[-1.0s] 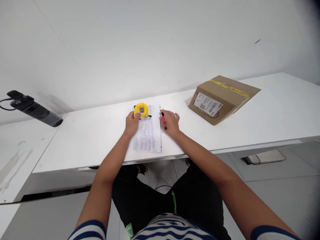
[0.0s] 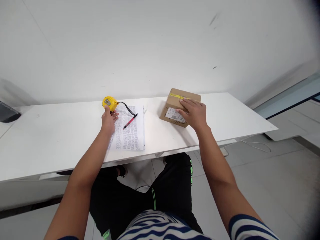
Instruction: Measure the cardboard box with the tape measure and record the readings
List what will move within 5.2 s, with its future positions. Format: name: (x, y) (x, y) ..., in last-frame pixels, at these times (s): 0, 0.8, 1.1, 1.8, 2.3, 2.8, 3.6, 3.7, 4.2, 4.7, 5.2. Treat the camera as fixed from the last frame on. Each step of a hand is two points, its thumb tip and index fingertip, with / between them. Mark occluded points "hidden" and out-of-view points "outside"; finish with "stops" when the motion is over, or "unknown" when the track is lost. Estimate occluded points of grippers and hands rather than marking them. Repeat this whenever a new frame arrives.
yellow tape measure: (110, 103) (113, 104) (113, 104) (183, 108) (218, 98) (191, 100) (183, 140) (186, 146) (188, 139) (180, 127) (184, 134)
cardboard box with yellow tape: (180, 107) (161, 114) (162, 117) (173, 121) stops
left hand: (104, 103)/(113, 109) (107, 104)/(115, 109) (107, 102)/(116, 108) (176, 105)/(173, 105) (143, 100)/(134, 96) (152, 108)/(141, 107) (165, 118)/(159, 126) (179, 123)/(167, 128) (162, 94)/(154, 98) (163, 102)/(154, 106) (165, 105)/(155, 110)
right hand: (177, 109)/(178, 102) (161, 121)/(160, 113) (160, 126)/(160, 118) (180, 113)/(187, 87) (215, 103)/(216, 88) (193, 103)/(191, 91) (187, 138)/(213, 122) (188, 147)/(213, 136) (187, 142)/(213, 136) (181, 131)/(200, 121) (183, 141)/(207, 133)

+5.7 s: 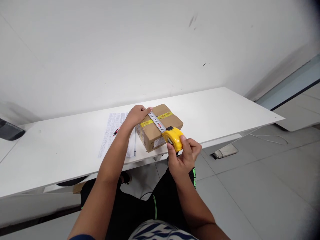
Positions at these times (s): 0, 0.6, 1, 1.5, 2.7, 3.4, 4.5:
yellow tape measure: (174, 138) (175, 140) (175, 141) (175, 142) (172, 136) (179, 137) (183, 147)
cardboard box with yellow tape: (158, 127) (158, 127) (158, 127) (158, 127) (164, 125) (145, 130) (163, 125)
left hand: (153, 108)/(145, 115) (154, 107)/(144, 115) (154, 105)/(143, 114) (155, 104)/(143, 114) (163, 116)/(160, 124) (119, 125)/(122, 119) (142, 129)/(144, 133)
right hand: (170, 144)/(184, 136) (169, 146)/(184, 139) (169, 147)/(184, 141) (169, 147)/(185, 142) (166, 144)/(178, 136) (182, 140)/(177, 135) (197, 153)/(182, 139)

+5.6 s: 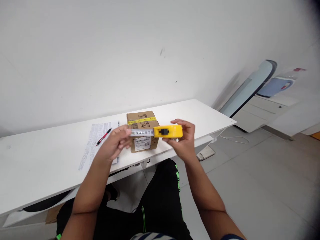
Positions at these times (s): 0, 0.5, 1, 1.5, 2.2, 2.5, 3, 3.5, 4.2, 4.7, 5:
yellow tape measure: (169, 132) (166, 112) (165, 112) (164, 111) (108, 129) (93, 124) (93, 128) (96, 129) (109, 131) (112, 132) (113, 132)
red and black pen: (104, 137) (104, 137) (104, 137) (104, 137) (104, 137) (104, 137) (104, 137) (104, 141) (128, 142) (123, 133) (124, 133)
cardboard box with yellow tape: (142, 131) (142, 131) (142, 131) (142, 131) (141, 130) (139, 125) (155, 120) (152, 119) stops
left hand: (132, 130)/(124, 138) (127, 120)/(122, 127) (131, 120)/(125, 129) (127, 121)/(124, 128) (95, 122)/(110, 125) (83, 121)/(94, 125) (82, 126)/(91, 131) (88, 125)/(92, 131) (107, 125)/(105, 132) (113, 128)/(108, 132) (116, 129)/(110, 132)
right hand: (161, 138)/(175, 123) (164, 115)/(169, 105) (163, 116)/(169, 105) (162, 116)/(170, 103) (109, 130)/(106, 120) (105, 138)/(102, 132) (127, 130)/(126, 127) (111, 137)/(108, 136) (119, 140)/(122, 142) (116, 133)/(125, 140) (116, 134)/(126, 139)

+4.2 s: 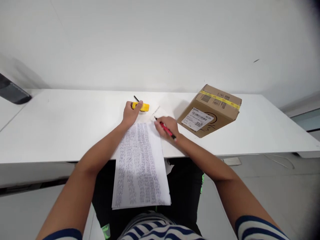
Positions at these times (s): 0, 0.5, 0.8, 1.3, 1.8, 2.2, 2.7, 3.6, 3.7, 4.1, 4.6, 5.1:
red and black pen: (166, 129) (162, 116) (162, 116) (162, 117) (161, 117) (161, 117) (161, 117) (161, 117) (160, 117) (160, 117) (164, 115) (159, 121)
handwritten paper sheets: (141, 163) (141, 163) (141, 163) (141, 163) (141, 163) (141, 163) (141, 163) (141, 163) (141, 163) (141, 163) (141, 163) (145, 156)
left hand: (141, 99)/(135, 106) (147, 104)/(139, 108) (149, 107)/(141, 108) stops
right hand: (153, 123)/(153, 125) (151, 112)/(157, 123) (150, 113)/(159, 122) (150, 114)/(157, 123) (150, 113)/(158, 122) (150, 113)/(157, 122) (151, 113)/(159, 122) (154, 113)/(161, 121) (154, 113)/(162, 121) (154, 113)/(162, 121) (155, 110)/(154, 118) (149, 123)/(144, 118)

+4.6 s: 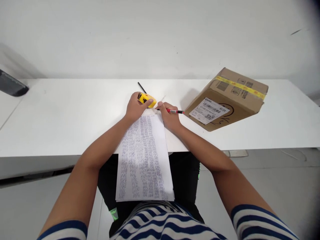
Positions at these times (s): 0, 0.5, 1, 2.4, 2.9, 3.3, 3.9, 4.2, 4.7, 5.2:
yellow tape measure: (143, 99) (137, 96) (130, 89) (131, 92) (151, 108) stops
red and black pen: (170, 111) (163, 118) (147, 131) stops
right hand: (158, 101)/(157, 111) (152, 116)/(146, 111) (152, 113)/(145, 107) (152, 112)/(149, 102) (148, 115)/(152, 94) (150, 115)/(150, 97) (149, 116)/(149, 99) stops

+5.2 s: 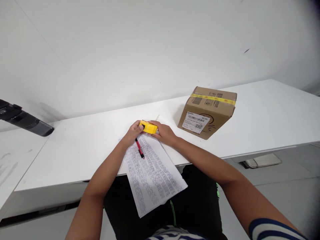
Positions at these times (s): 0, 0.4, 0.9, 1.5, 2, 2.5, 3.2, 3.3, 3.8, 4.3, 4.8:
yellow tape measure: (149, 127) (149, 128) (148, 127) (149, 129) (149, 128) (149, 128) (149, 128) (149, 129) (150, 126) (303, 85) (253, 93)
left hand: (142, 125)/(146, 124) (142, 122)/(147, 124) (139, 121)/(147, 123) (143, 124)/(145, 126) (141, 125)/(145, 126) (142, 123)/(146, 125) (141, 121)/(146, 125) (141, 122)/(146, 126) (142, 120)/(145, 128) (205, 67)/(195, 82) (200, 89)/(190, 96)
right hand: (148, 134)/(147, 122) (147, 134)/(147, 122) (148, 134)/(147, 123) (148, 136)/(148, 125) (147, 135)/(147, 124) (147, 135)/(148, 124) (147, 135)/(148, 125) (147, 136)/(148, 125) (147, 133)/(149, 123) (318, 95)/outside (272, 98)/(272, 82)

